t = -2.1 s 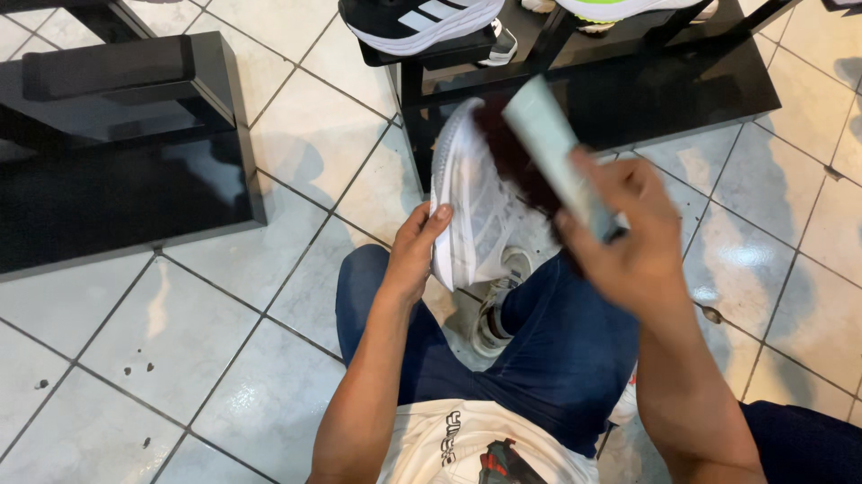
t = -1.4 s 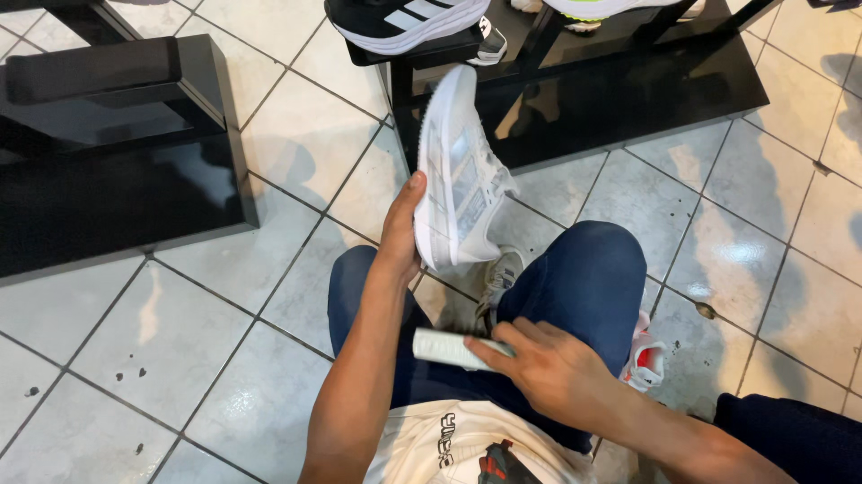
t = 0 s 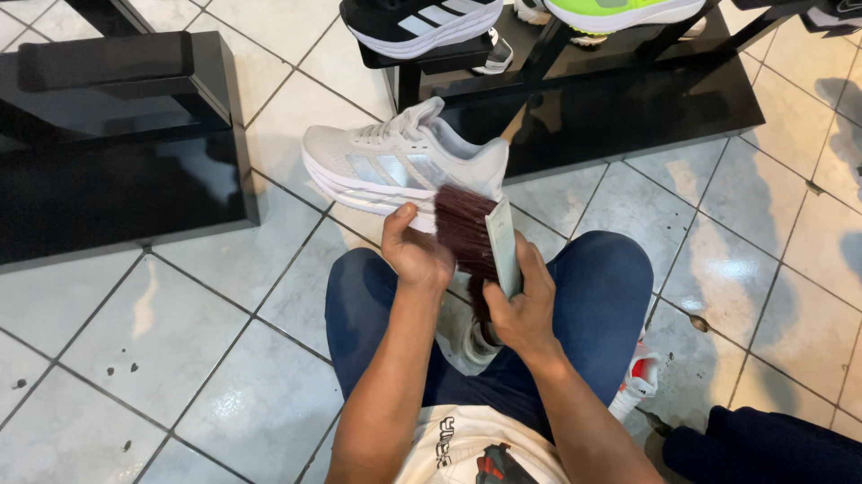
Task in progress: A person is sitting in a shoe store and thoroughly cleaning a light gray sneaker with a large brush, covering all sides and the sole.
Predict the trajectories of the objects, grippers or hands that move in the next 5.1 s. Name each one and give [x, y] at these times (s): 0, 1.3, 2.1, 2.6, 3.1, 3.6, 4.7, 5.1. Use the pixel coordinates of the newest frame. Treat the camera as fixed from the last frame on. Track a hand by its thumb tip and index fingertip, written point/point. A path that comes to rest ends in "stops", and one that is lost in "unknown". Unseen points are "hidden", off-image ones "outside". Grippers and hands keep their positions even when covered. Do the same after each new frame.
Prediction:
light gray sneaker: [404, 164] [426, 148] [447, 148] [449, 198] [451, 194] [438, 165] [416, 139] [431, 138]
large brush with maroon bristles: [482, 249] [512, 204] [564, 265] [539, 234] [609, 125] [484, 177] [462, 299] [536, 92]
left hand: [408, 206]/[410, 185] [410, 189]/[443, 181] [464, 197]/[439, 178] [443, 211]/[427, 179] [422, 224]/[427, 173] [416, 191]/[408, 169] [387, 159]/[389, 127] [403, 164]/[406, 134]
right hand: [491, 278]/[510, 234] [521, 252]/[564, 212] [555, 300]/[573, 245] [539, 256]/[552, 213] [589, 154]/[662, 71] [482, 242]/[500, 185] [485, 349]/[481, 286] [532, 126]/[584, 31]

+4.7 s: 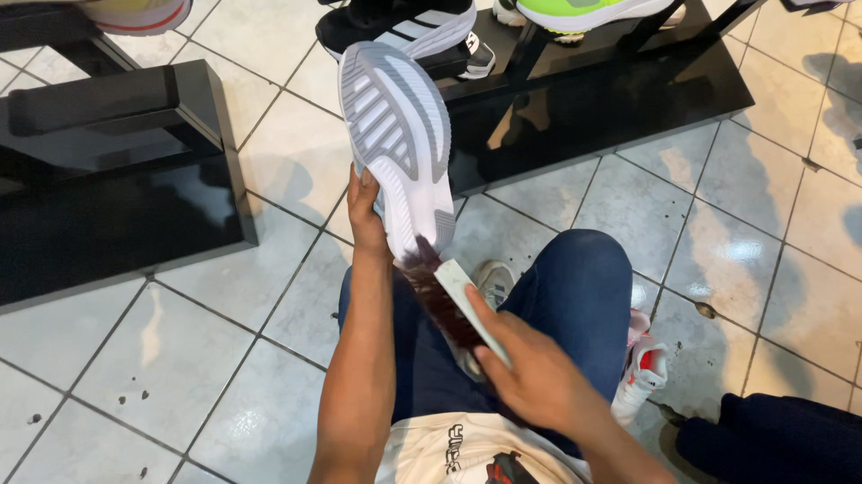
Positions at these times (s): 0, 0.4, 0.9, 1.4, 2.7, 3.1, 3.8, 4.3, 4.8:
light gray sneaker: [401, 151] [416, 149] [410, 150] [406, 155] [420, 176] [433, 180] [394, 157] [418, 161] [402, 169]
large brush with maroon bristles: [458, 307] [509, 102] [464, 289] [475, 286] [463, 272] [506, 221] [447, 329] [450, 106] [477, 333]
left hand: [374, 173]/[374, 141] [390, 177]/[391, 146] [377, 163]/[399, 148] [397, 177]/[412, 150] [392, 196]/[398, 178] [399, 195]/[407, 175] [365, 178]/[385, 161] [390, 181]/[376, 179] [369, 185]/[383, 168]
right hand: [484, 355]/[475, 293] [508, 135]/[549, 39] [462, 332]/[481, 292] [476, 325]/[511, 283] [473, 332]/[479, 271] [509, 271]/[534, 195] [466, 367]/[458, 311] [465, 168]/[482, 103] [484, 358]/[482, 301]

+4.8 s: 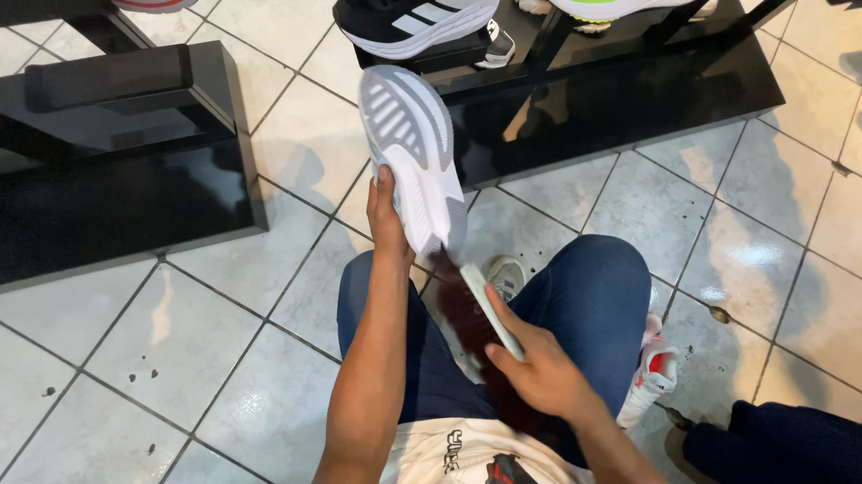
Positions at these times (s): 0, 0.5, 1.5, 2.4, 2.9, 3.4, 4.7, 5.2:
light gray sneaker: [415, 159] [429, 193] [434, 184] [467, 146] [452, 137] [420, 127] [451, 153] [421, 173]
large brush with maroon bristles: [485, 329] [485, 283] [526, 163] [536, 157] [539, 152] [528, 139] [538, 208] [548, 229]
left hand: [381, 174]/[395, 157] [399, 208]/[418, 177] [432, 214]/[386, 180] [447, 174]/[389, 94] [395, 202]/[382, 164] [348, 165]/[349, 133] [435, 246]/[368, 137] [441, 198]/[375, 140]
right hand: [491, 355]/[491, 296] [489, 301]/[519, 247] [543, 179]/[523, 139] [505, 174]/[489, 137] [501, 167]/[509, 137] [508, 172]/[536, 136] [535, 202]/[509, 193] [530, 244]/[544, 216]

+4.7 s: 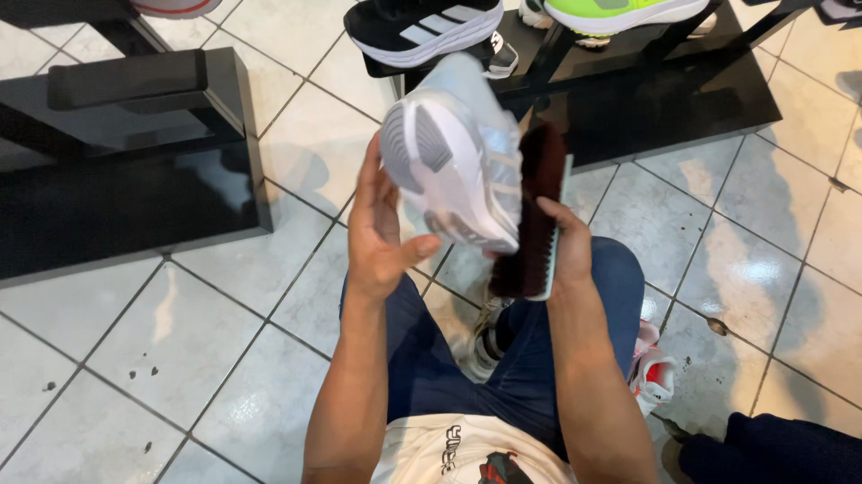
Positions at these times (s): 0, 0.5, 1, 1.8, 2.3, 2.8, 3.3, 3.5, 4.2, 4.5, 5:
light gray sneaker: [453, 159] [424, 178] [462, 179] [460, 164] [445, 172] [424, 132] [454, 173] [458, 174] [465, 174] [452, 176] [438, 166]
large brush with maroon bristles: [536, 215] [545, 235] [553, 96] [523, 190] [560, 165] [467, 216] [522, 156] [531, 126] [528, 190] [527, 174] [500, 253]
left hand: [436, 246]/[375, 142] [442, 203]/[380, 146] [477, 234]/[417, 158] [451, 209]/[414, 154] [415, 208]/[450, 196] [399, 166]/[443, 157] [440, 197]/[481, 181] [442, 204]/[482, 184] [442, 186]/[487, 183] [437, 192]/[479, 188] [406, 183]/[459, 177]
right hand: [533, 209]/[509, 200] [527, 248]/[541, 223] [530, 125]/[555, 117] [539, 207]/[538, 180] [550, 183]/[569, 148] [468, 245]/[490, 203] [526, 171]/[590, 113] [530, 147]/[588, 80] [511, 266]/[547, 208] [504, 269]/[545, 209] [504, 274]/[538, 210]

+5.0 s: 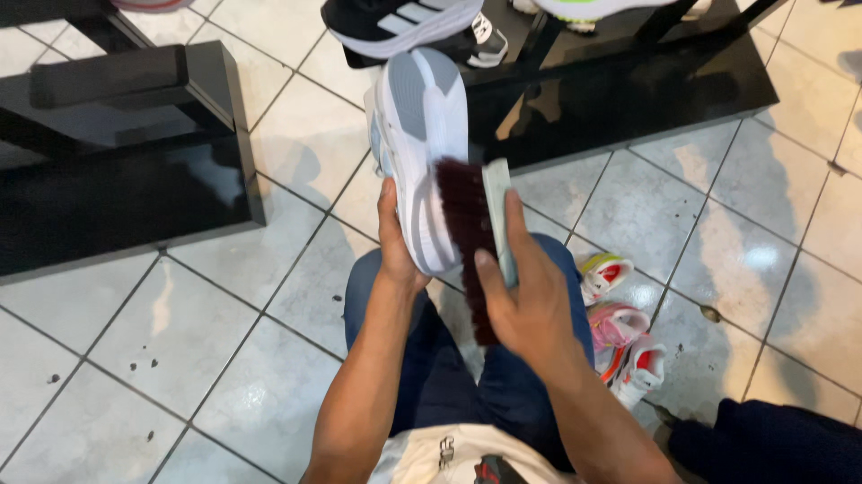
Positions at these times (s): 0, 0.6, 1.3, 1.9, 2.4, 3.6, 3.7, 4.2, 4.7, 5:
light gray sneaker: [420, 155] [413, 138] [414, 131] [426, 130] [425, 140] [429, 157] [460, 176] [433, 177] [454, 185] [449, 177]
large brush with maroon bristles: [478, 242] [435, 263] [479, 223] [479, 266] [489, 146] [525, 222] [508, 221] [462, 235] [492, 210] [565, 180]
left hand: [387, 172]/[442, 165] [381, 174]/[431, 162] [413, 170]/[413, 159] [445, 192]/[424, 167] [453, 187]/[428, 167] [394, 190]/[443, 171] [430, 206]/[457, 181] [402, 184]/[429, 168] [432, 188]/[464, 175] [423, 188]/[448, 176]
right hand: [482, 263]/[515, 199] [448, 300]/[467, 240] [481, 233]/[508, 177] [486, 289]/[524, 242] [494, 170]/[531, 108] [539, 216]/[526, 195] [530, 224]/[516, 196] [459, 270]/[487, 230] [497, 192]/[511, 157] [549, 167]/[530, 157]

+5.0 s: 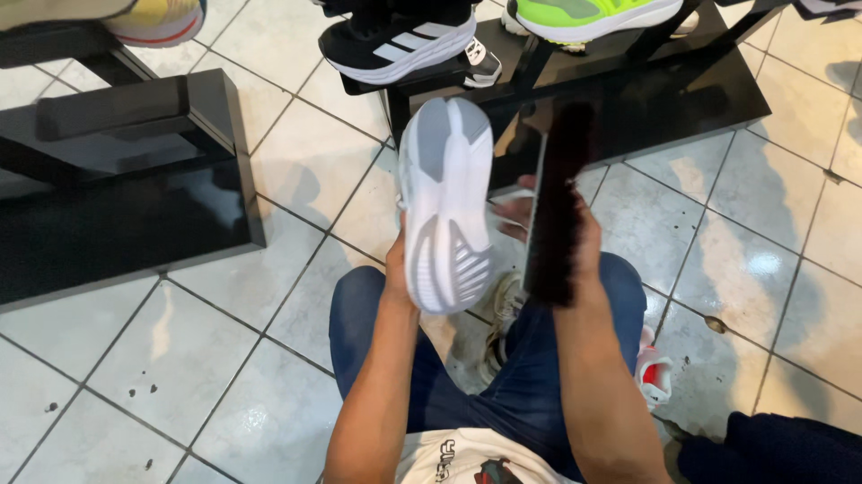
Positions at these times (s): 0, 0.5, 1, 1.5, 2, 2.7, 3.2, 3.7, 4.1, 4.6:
light gray sneaker: [446, 202] [433, 197] [420, 214] [417, 212] [431, 208] [375, 249] [369, 213] [434, 233] stops
large brush with maroon bristles: [559, 202] [501, 234] [549, 197] [524, 215] [532, 149] [441, 243] [458, 382] [538, 170] [472, 199] [478, 196]
left hand: [421, 213]/[444, 200] [450, 227]/[417, 179] [394, 230]/[397, 185] [424, 226]/[391, 191] [440, 251]/[379, 189] [337, 201]/[347, 174] [323, 161]/[371, 182] [402, 195]/[450, 197] [412, 182]/[453, 197] [420, 202]/[418, 186]
right hand: [543, 189]/[524, 179] [519, 213]/[500, 202] [547, 196]/[570, 177] [524, 220]/[538, 179] [536, 153]/[554, 110] [449, 249]/[458, 196] [478, 410]/[476, 355] [540, 213]/[558, 167] [503, 241]/[500, 194] [497, 220]/[496, 181]

